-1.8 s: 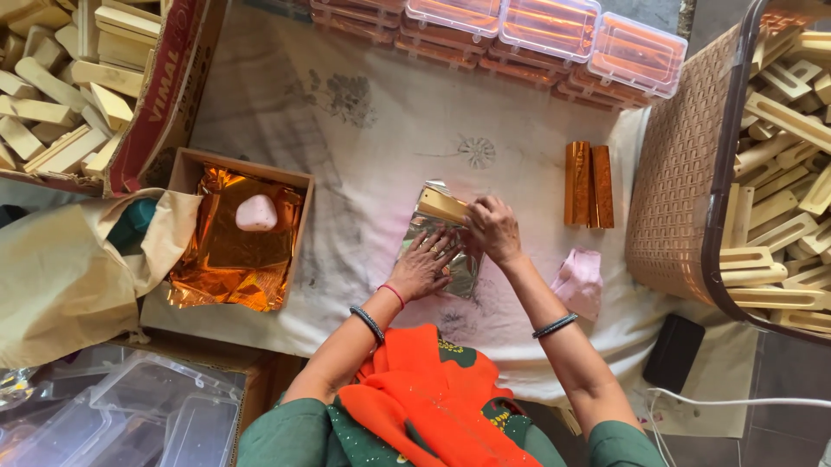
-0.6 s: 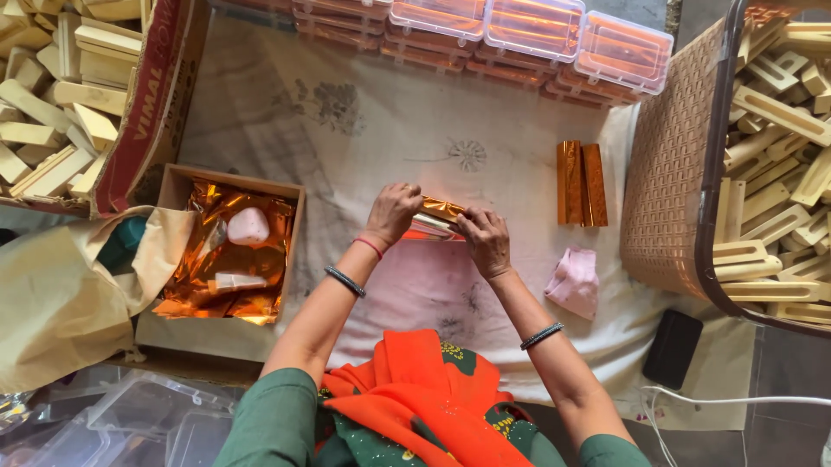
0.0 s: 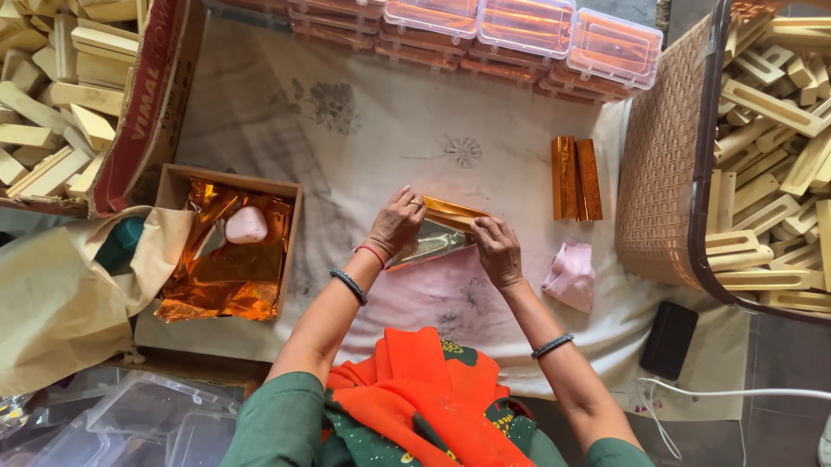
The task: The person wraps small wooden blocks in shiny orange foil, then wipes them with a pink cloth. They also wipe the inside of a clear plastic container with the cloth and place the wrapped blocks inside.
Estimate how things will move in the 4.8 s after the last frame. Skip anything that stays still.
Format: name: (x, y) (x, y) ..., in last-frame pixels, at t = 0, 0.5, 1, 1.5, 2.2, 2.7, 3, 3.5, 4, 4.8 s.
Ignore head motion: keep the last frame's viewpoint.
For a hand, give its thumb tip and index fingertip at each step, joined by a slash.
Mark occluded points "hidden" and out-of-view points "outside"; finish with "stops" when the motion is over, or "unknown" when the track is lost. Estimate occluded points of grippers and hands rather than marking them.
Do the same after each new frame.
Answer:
small wooden block: (449, 217) (450, 213) (448, 214) (439, 218) (434, 218) (434, 218) (436, 210) stops
orange and silver foil sheet: (439, 232) (441, 228) (441, 230) (438, 232) (433, 232) (431, 229) (434, 219) (434, 223) (428, 225) (422, 236)
left hand: (417, 214)/(421, 204) (416, 214)/(421, 203) (416, 218)/(419, 202) (417, 251)/(415, 221) (430, 275)/(425, 257) (399, 246)/(375, 227) (425, 252)/(400, 228) (440, 233)/(433, 219) (436, 238)/(430, 228) (431, 265)/(430, 254)
right hand: (476, 234)/(473, 222) (472, 200)/(477, 199) (463, 211)/(465, 199) (460, 225)/(458, 212) (460, 229)/(458, 214) stops

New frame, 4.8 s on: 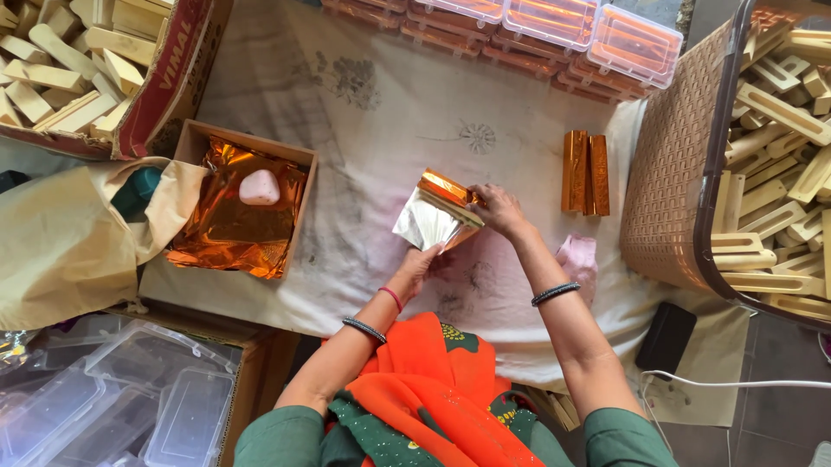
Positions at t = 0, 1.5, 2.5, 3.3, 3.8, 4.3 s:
small wooden block: (447, 189) (447, 199) (469, 204) (469, 204) (459, 204) (444, 202)
orange and silver foil sheet: (435, 214) (443, 231) (468, 212) (462, 222) (452, 220) (443, 214)
left hand: (441, 243)/(441, 233) (410, 251)/(412, 253) (439, 200)/(447, 188) (441, 192)/(447, 182) (438, 195)/(445, 183) (423, 215)/(402, 202)
right hand: (467, 207)/(469, 191) (462, 225)/(471, 201) (503, 240)/(521, 219) (512, 235)/(513, 231) (464, 215)/(466, 193) (463, 219)/(465, 196)

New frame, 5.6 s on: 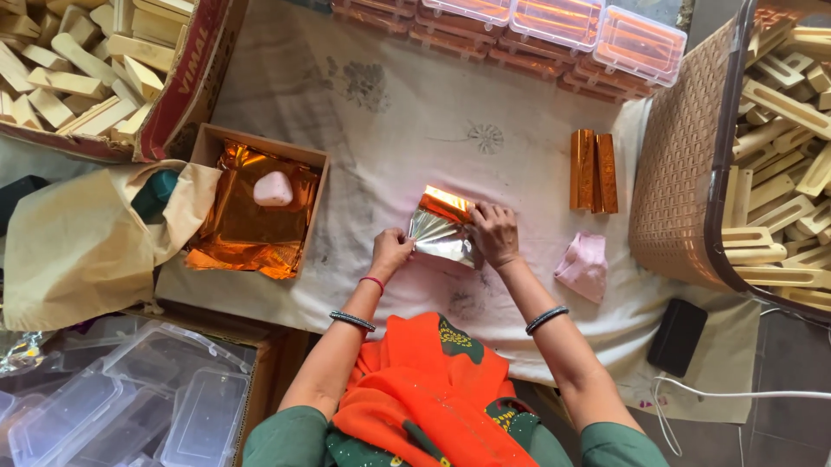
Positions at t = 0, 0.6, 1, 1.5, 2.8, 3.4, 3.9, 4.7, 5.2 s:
small wooden block: (448, 205) (446, 210) (448, 209) (452, 211) (453, 221) (447, 239) (443, 239) (485, 200) (553, 148)
left hand: (414, 237)/(409, 246) (415, 237)/(408, 248) (417, 239)/(409, 248) (441, 206)/(446, 192) (438, 220)/(442, 212) (438, 230)/(438, 215) (432, 243)/(427, 225) (399, 299)/(398, 275) (400, 298)/(399, 272)
right hand: (466, 226)/(469, 207) (467, 230)/(468, 211) (471, 227)/(472, 205) (471, 225)/(471, 204) (464, 233)/(467, 213) (466, 241)/(462, 227) (457, 254)/(458, 234) (494, 231)/(506, 207) (544, 174)/(561, 160)

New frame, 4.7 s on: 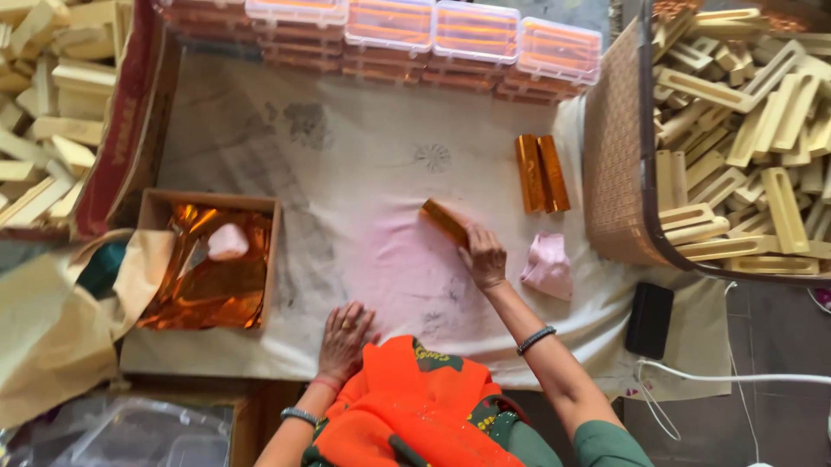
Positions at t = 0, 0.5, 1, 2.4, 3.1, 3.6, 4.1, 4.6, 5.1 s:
small wooden block: (445, 222) (505, 159) (508, 159) (528, 176) stops
pink cloth: (548, 266) (548, 266) (548, 266) (475, 302) (569, 230) (571, 230) (574, 234) stops
clear plastic hinged container: hidden hidden hidden hidden (145, 442) (145, 442) (114, 419) (129, 427) outside
left hand: (377, 334)/(372, 310) (379, 332)/(373, 306) (381, 333)/(374, 307) (373, 339)/(370, 323) (192, 465)/(180, 463) (177, 450)/(112, 464) (142, 418)/(118, 392) (154, 428)/(140, 404) outside
right hand: (461, 250)/(468, 225) (502, 186)/(516, 170) (495, 191)/(482, 169) (490, 313)/(489, 296) (536, 259)/(553, 235) (545, 247)/(562, 235) (554, 250)/(565, 238) (552, 256)/(564, 242) (552, 257)/(567, 245)

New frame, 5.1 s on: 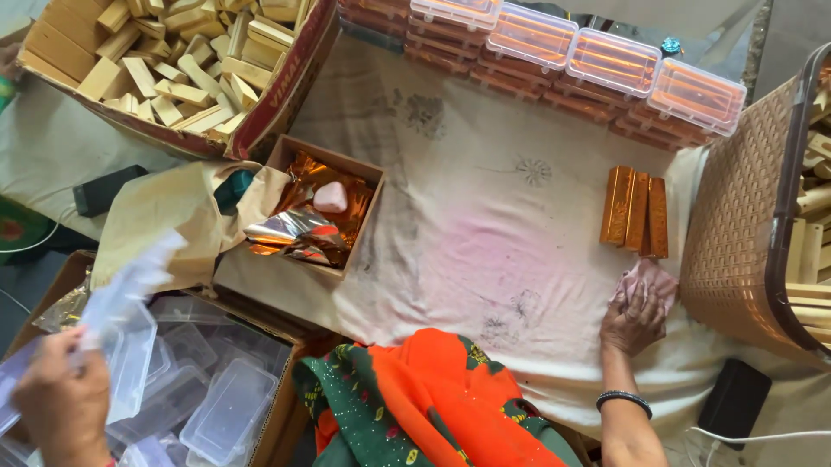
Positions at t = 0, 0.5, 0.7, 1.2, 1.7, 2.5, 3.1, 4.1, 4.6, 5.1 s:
pink cloth: (648, 285) (650, 295) (640, 294) (545, 255) (531, 244) (496, 286) (486, 278) (496, 286) (553, 218) (560, 243)
clear plastic hinged container: (127, 324) (465, 225) (510, 247) (508, 252) (502, 256) (513, 235) (526, 213) (516, 200) (480, 213) (471, 204)
left hand: (84, 348)/(81, 351) (433, 221)/(436, 221) (480, 229)/(485, 231) (484, 248)/(488, 247) (483, 253)/(487, 261) (497, 246)/(503, 250) (513, 219)/(512, 225) (499, 212)/(500, 205) (459, 221)/(467, 218) (446, 208)/(454, 205)
right hand: (621, 290)/(640, 282) (636, 301)/(645, 290) (631, 304)/(637, 291) (519, 272)/(527, 248) (517, 269)/(513, 250) (495, 293)/(500, 285) (482, 281)/(478, 269) (504, 286)/(498, 272) (546, 236)/(556, 220) (566, 265)/(566, 258)

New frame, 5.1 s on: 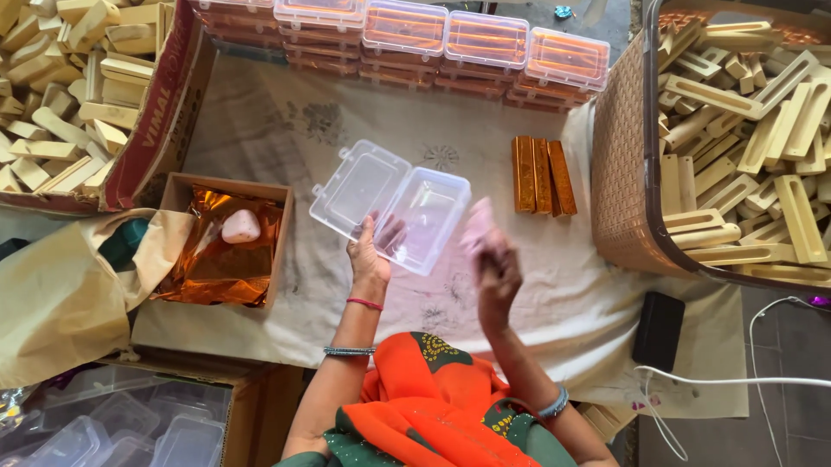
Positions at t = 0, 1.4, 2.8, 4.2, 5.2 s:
pink cloth: (479, 231) (501, 224) (455, 209) (465, 213) (426, 201)
clear plastic hinged container: (393, 208) (429, 220) (457, 214) (442, 231) (444, 236)
left hand: (368, 218)/(376, 212) (405, 223)/(416, 221) (447, 256)/(457, 248) (404, 256)/(402, 217) (399, 244)/(405, 208)
right hand: (488, 251)/(487, 244) (512, 222)/(497, 213) (448, 239)/(453, 214) (456, 218)/(454, 190) (428, 213)/(413, 198)

